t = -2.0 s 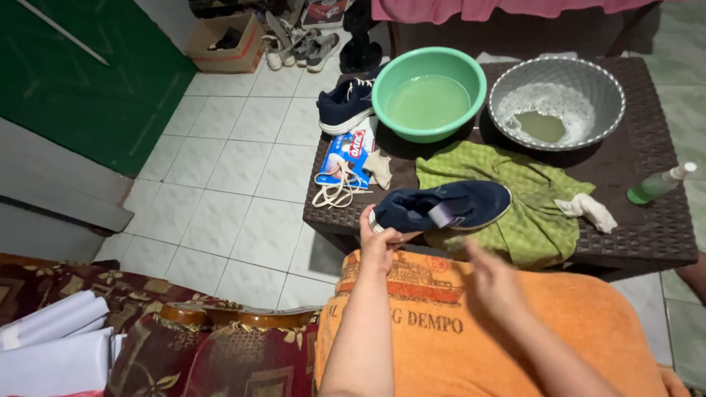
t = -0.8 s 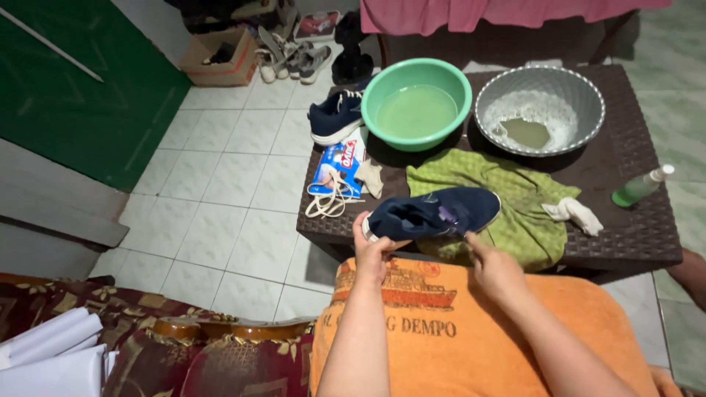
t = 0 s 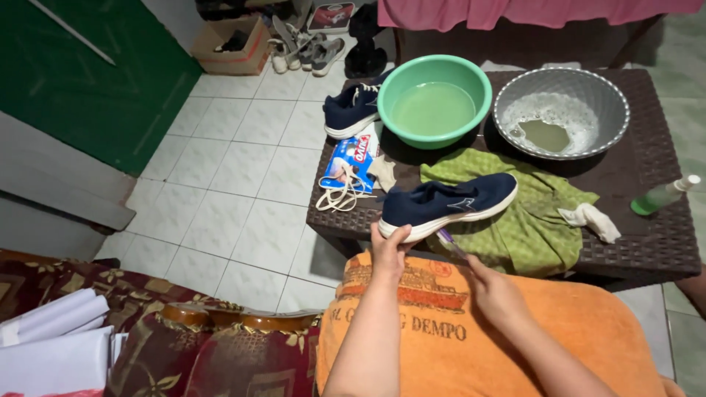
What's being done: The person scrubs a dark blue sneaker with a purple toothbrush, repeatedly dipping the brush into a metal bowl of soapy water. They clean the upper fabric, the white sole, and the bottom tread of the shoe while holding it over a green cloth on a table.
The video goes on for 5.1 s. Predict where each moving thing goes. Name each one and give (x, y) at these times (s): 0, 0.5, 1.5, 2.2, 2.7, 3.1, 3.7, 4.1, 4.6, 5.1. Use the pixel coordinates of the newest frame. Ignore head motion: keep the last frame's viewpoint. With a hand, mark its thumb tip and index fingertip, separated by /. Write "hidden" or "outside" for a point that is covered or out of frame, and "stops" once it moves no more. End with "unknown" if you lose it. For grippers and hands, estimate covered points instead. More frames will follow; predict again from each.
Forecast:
dark blue sneaker without laces: (449, 206) (457, 211) (468, 212) (461, 208) (458, 204) (448, 205) (444, 209) (443, 215) (440, 215) (446, 220)
purple toothbrush: (457, 249) (459, 233) (472, 223) (512, 204) (548, 161) (570, 152) (552, 171) (494, 196) (464, 214) (516, 197)
left hand: (408, 226)/(389, 214) (422, 244)/(404, 211) (444, 247)/(418, 209) (437, 236)/(412, 214) (419, 228)/(387, 205) (408, 217)/(400, 209) (412, 213)/(416, 214) (385, 214)/(412, 219) (407, 227)/(409, 215) (409, 236)/(412, 214)
right hand: (465, 270)/(465, 257) (479, 267)/(466, 245) (487, 266)/(474, 232) (525, 242)/(520, 213) (564, 198)/(564, 169) (586, 160)/(589, 157) (581, 202)/(568, 182) (510, 227)/(500, 205) (485, 246)/(470, 224) (541, 229)/(523, 204)

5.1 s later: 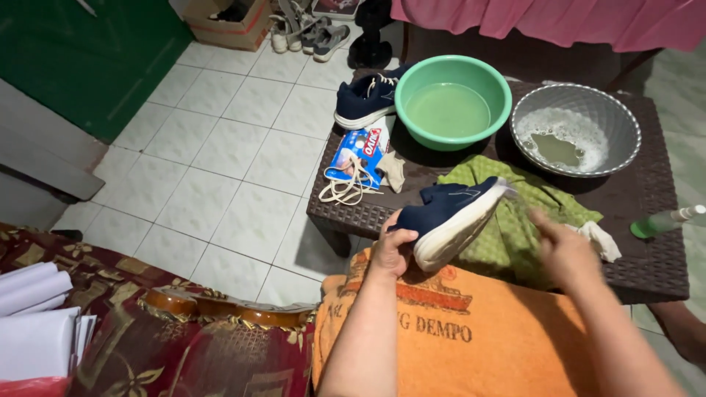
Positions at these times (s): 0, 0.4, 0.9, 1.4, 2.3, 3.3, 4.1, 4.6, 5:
dark blue sneaker without laces: (452, 219) (461, 216) (495, 186) (469, 186) (430, 205) (434, 209) (437, 192) (460, 192) (462, 215)
purple toothbrush: (522, 203) (536, 196) (520, 212) (467, 205) (514, 208) (499, 222) (499, 210) (526, 211) (512, 210)
left hand: (414, 233)/(417, 211) (442, 223)/(438, 210) (488, 175)/(478, 172) (432, 179)/(437, 185) (378, 221)/(401, 219) (378, 214)/(391, 212) (428, 227)/(378, 193) (425, 226)/(390, 196) (421, 220)/(394, 232)
right hand: (545, 236)/(528, 211) (559, 235)/(550, 209) (560, 256)/(543, 223) (491, 238)/(481, 210) (520, 243)/(516, 215) (498, 245)/(502, 228) (496, 246)/(504, 224) (514, 249)/(530, 223) (516, 243)/(515, 213)

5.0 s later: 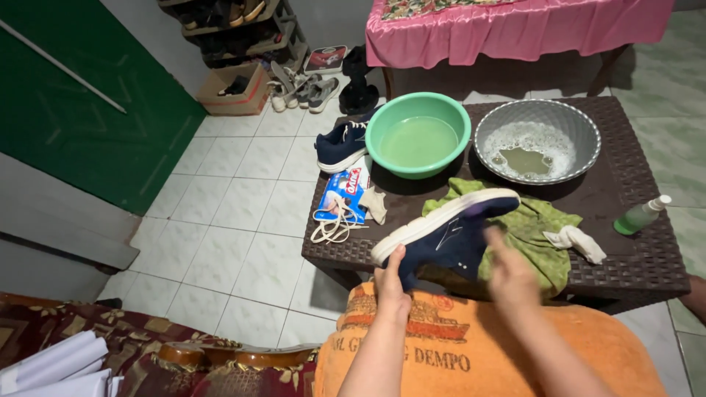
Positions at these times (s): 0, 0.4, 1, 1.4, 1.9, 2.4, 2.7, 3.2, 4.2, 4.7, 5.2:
dark blue sneaker without laces: (445, 235) (449, 240) (445, 228) (442, 227) (450, 227) (464, 236) (463, 238) (462, 234) (448, 224) (447, 231) (449, 239)
purple toothbrush: (483, 224) (506, 211) (522, 200) (548, 155) (560, 153) (523, 222) (511, 224) (468, 248) (453, 151) (454, 153) (516, 215)
left hand: (403, 245)/(386, 260) (402, 246)/(392, 261) (383, 245)/(418, 270) (383, 240)/(372, 232) (425, 265)/(407, 234) (421, 271)/(429, 241) (431, 278)/(427, 244) (422, 280)/(428, 239) (430, 257)/(389, 220) (427, 264)/(392, 222) (423, 275)/(395, 228)
right hand: (495, 255)/(485, 226) (520, 256)/(510, 224) (537, 238)/(530, 211) (575, 168)/(575, 158) (573, 192)/(575, 155) (542, 239)/(540, 233) (528, 242)/(527, 237) (492, 264)/(486, 254) (476, 151)/(473, 153) (478, 163)/(472, 160) (531, 242)/(527, 236)

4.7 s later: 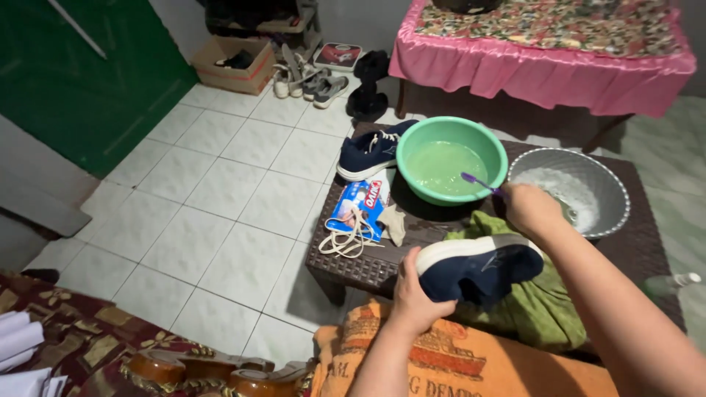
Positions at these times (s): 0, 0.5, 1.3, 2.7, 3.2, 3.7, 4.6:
dark blue sneaker without laces: (479, 269) (477, 277) (471, 278) (455, 267) (456, 262) (460, 268) (455, 265)
purple toothbrush: (485, 186) (537, 261) (507, 277) (498, 186) (477, 188) (483, 275) (473, 280)
left hand: (453, 300)/(418, 248) (443, 310)/(419, 254) (443, 313)/(406, 256) (429, 291)/(380, 253) (430, 287)/(395, 243) (437, 292)/(397, 248) (438, 284)/(386, 254)
right hand: (510, 202)/(502, 197) (549, 291)/(544, 284) (519, 309)/(515, 292) (529, 216)/(528, 210) (502, 187)/(496, 189) (505, 306)/(499, 285) (489, 312)/(487, 295)

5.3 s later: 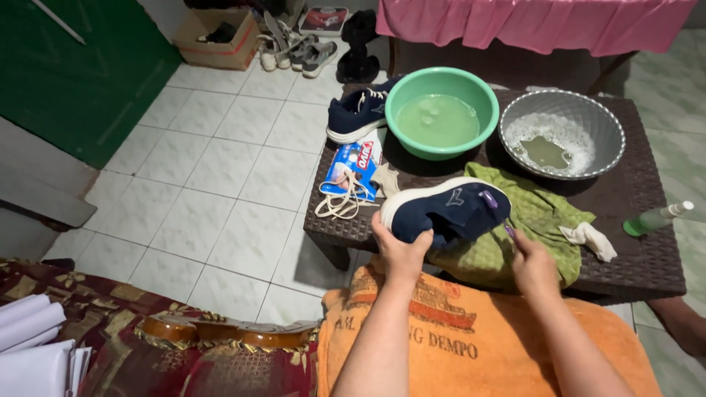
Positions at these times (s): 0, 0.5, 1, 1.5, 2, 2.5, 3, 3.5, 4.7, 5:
purple toothbrush: (501, 217) (526, 225) (504, 225) (526, 219) (515, 164) (462, 133) (476, 213) (492, 225) (449, 239) (458, 240)
left hand: (430, 235)/(381, 214) (430, 230)/(379, 215) (434, 235)/(382, 218) (430, 231)/(378, 217) (429, 229)/(380, 212) (435, 230)/(390, 199) (434, 229)/(385, 205) (434, 242)/(382, 223) (425, 240)/(381, 217) (427, 239)/(381, 214)
right hand: (516, 248)/(511, 229) (547, 261)/(540, 244) (523, 269)/(517, 237) (529, 250)/(528, 230) (529, 192)/(534, 182) (494, 160)/(488, 142) (499, 232)/(494, 222) (504, 247)/(502, 241) (469, 260)/(467, 251) (483, 257)/(479, 250)

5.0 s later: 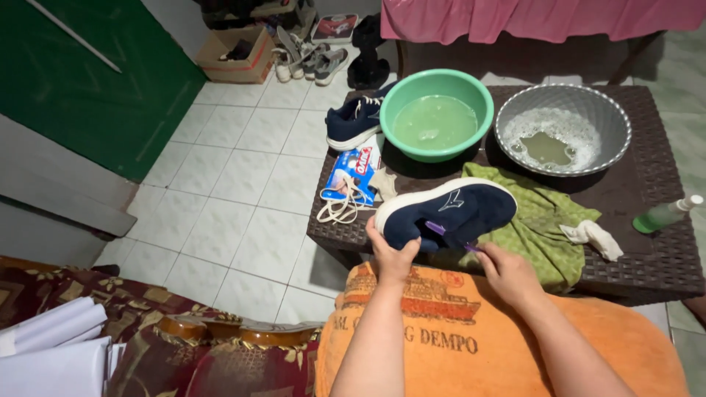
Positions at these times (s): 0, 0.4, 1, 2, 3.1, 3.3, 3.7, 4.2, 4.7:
dark blue sneaker without laces: (447, 214) (448, 221) (457, 229) (455, 214) (463, 202) (460, 204) (455, 204) (453, 207) (447, 207)
purple toothbrush: (455, 239) (468, 222) (459, 234) (464, 234) (514, 189) (475, 231) (483, 231) (476, 225) (459, 253)
left hand: (420, 239)/(376, 216) (424, 251)/(377, 222) (437, 261)/(389, 221) (403, 226)/(435, 229) (405, 227)/(439, 229) (409, 225)/(441, 229) (406, 226)/(436, 228) (407, 229)/(442, 225) (408, 224)/(444, 223)
right hand: (478, 255)/(475, 249) (485, 242)/(484, 237) (477, 257)/(477, 248) (477, 260)/(475, 247) (513, 221)/(511, 213) (488, 252)/(485, 238) (491, 253)/(488, 240) (489, 252)/(488, 249) (474, 266)/(471, 256)

